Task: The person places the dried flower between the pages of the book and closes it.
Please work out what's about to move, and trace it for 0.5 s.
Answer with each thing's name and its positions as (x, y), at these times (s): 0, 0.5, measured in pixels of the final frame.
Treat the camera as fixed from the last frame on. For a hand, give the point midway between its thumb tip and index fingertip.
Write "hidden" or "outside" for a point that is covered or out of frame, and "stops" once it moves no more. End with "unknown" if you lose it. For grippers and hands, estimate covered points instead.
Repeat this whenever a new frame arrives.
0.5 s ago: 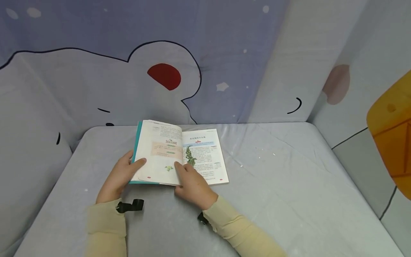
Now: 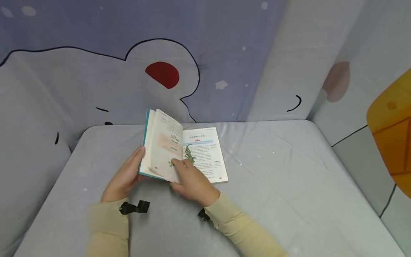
left hand: (147, 144) (166, 145)
right hand: (170, 170) (171, 156)

